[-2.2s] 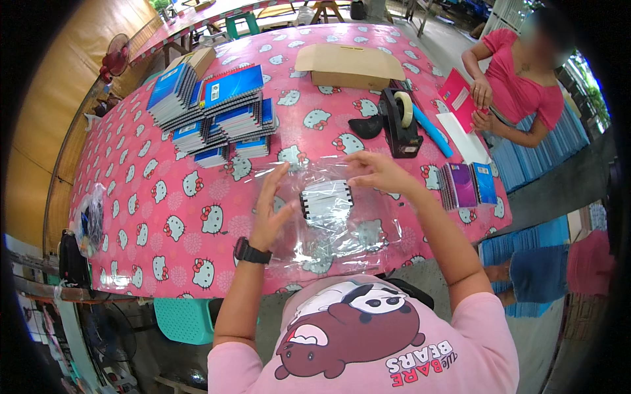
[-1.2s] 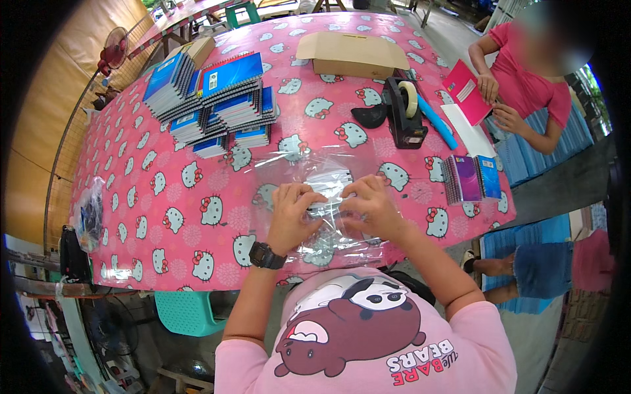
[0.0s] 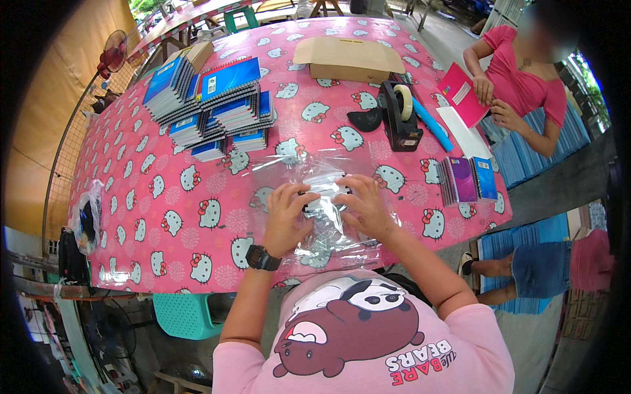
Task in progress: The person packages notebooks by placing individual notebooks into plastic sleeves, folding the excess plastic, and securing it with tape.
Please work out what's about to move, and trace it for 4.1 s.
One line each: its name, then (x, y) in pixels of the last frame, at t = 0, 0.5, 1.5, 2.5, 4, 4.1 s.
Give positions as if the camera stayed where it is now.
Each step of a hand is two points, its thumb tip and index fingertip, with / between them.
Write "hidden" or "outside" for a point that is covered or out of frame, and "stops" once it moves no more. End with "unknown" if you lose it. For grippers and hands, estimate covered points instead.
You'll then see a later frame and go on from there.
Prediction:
left hand: (309, 221)/(317, 197) (325, 209)/(321, 196) (318, 185)/(315, 175) (308, 188)/(316, 176) (319, 211)/(318, 181) (318, 209)/(308, 175)
right hand: (343, 212)/(339, 198) (334, 208)/(336, 195) (328, 170)/(324, 165) (329, 186)/(329, 180) (338, 207)/(332, 200) (338, 207)/(332, 199)

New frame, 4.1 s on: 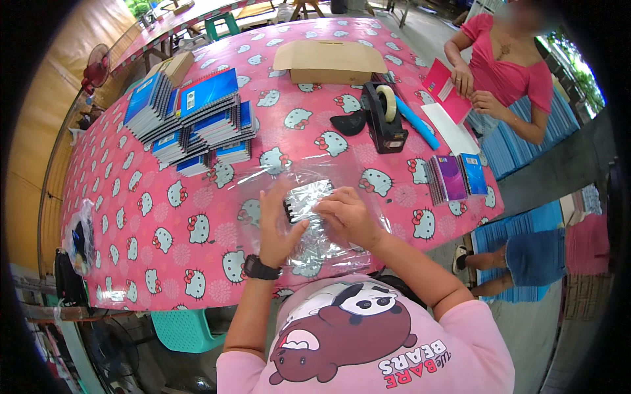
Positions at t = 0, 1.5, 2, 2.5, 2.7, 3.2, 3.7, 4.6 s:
left hand: (305, 219)/(292, 185) (307, 194)/(305, 182) (301, 195)/(300, 181) (299, 197)/(301, 188) (300, 199)/(303, 188) (306, 221)/(310, 194) stops
right hand: (324, 216)/(318, 208) (313, 181)/(299, 160) (311, 191)/(304, 167) (315, 191)/(301, 180) (313, 190)/(297, 174) (327, 214)/(314, 194) (397, 118)/(407, 112) (341, 164)/(349, 159)

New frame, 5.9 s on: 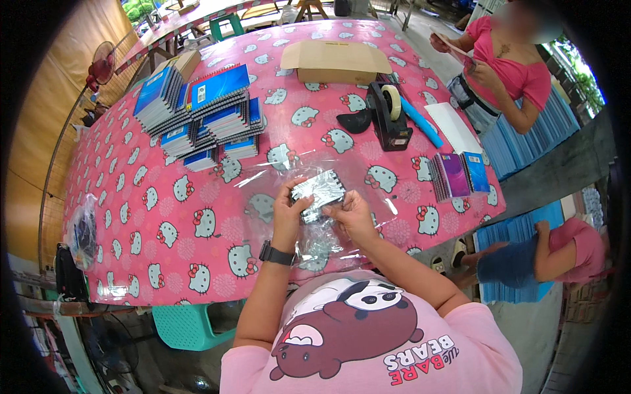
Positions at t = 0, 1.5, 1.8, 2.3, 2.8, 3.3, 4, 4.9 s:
left hand: (310, 200)/(302, 179) (299, 191)/(287, 160) (295, 208)/(267, 164) (318, 220)/(302, 178) (327, 225)/(279, 175) (317, 217)/(312, 206) (302, 211)/(301, 203) (300, 231)/(322, 202)
right hand: (325, 205)/(345, 202) (337, 176)/(331, 154) (357, 179)/(351, 146) (336, 212)/(324, 172) (335, 228)/(327, 181) (344, 195)/(342, 166) (327, 200)/(318, 176) (326, 203)/(322, 155)

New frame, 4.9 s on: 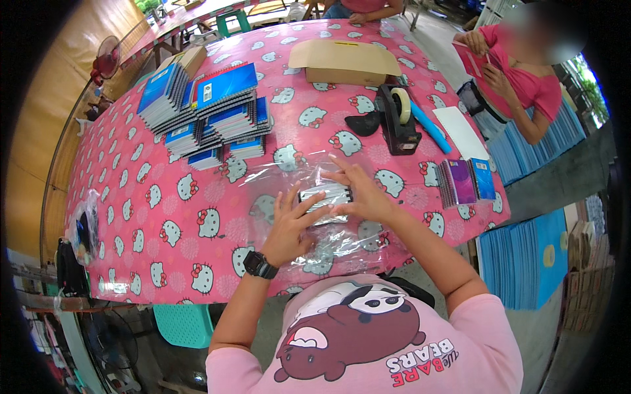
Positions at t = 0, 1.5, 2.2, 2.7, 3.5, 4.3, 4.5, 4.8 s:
left hand: (306, 234)/(329, 206) (307, 235)/(329, 204) (317, 226)/(320, 197) (320, 225)/(321, 197) (298, 205)/(288, 185) (320, 195)/(320, 180) (323, 202)/(314, 175) (325, 221)/(321, 200)
right hand: (333, 206)/(330, 158) (324, 183)/(323, 168) (385, 152)/(394, 127) (461, 117)/(469, 101) (342, 212)/(339, 203) (337, 180)/(330, 151) (335, 202)/(320, 175) (337, 227)/(328, 199)

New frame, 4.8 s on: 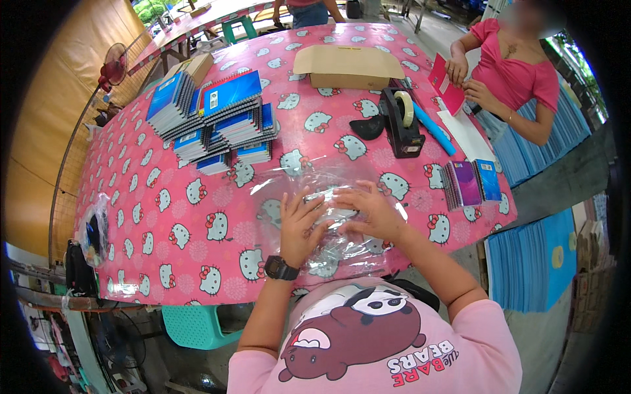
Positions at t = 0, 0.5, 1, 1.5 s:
left hand: (330, 225)/(325, 204) (323, 209)/(301, 187) (313, 198)/(292, 173) (344, 244)/(335, 210)
right hand: (342, 230)/(333, 203) (335, 213)/(337, 193) (324, 198)/(322, 171) (351, 168)/(350, 158)

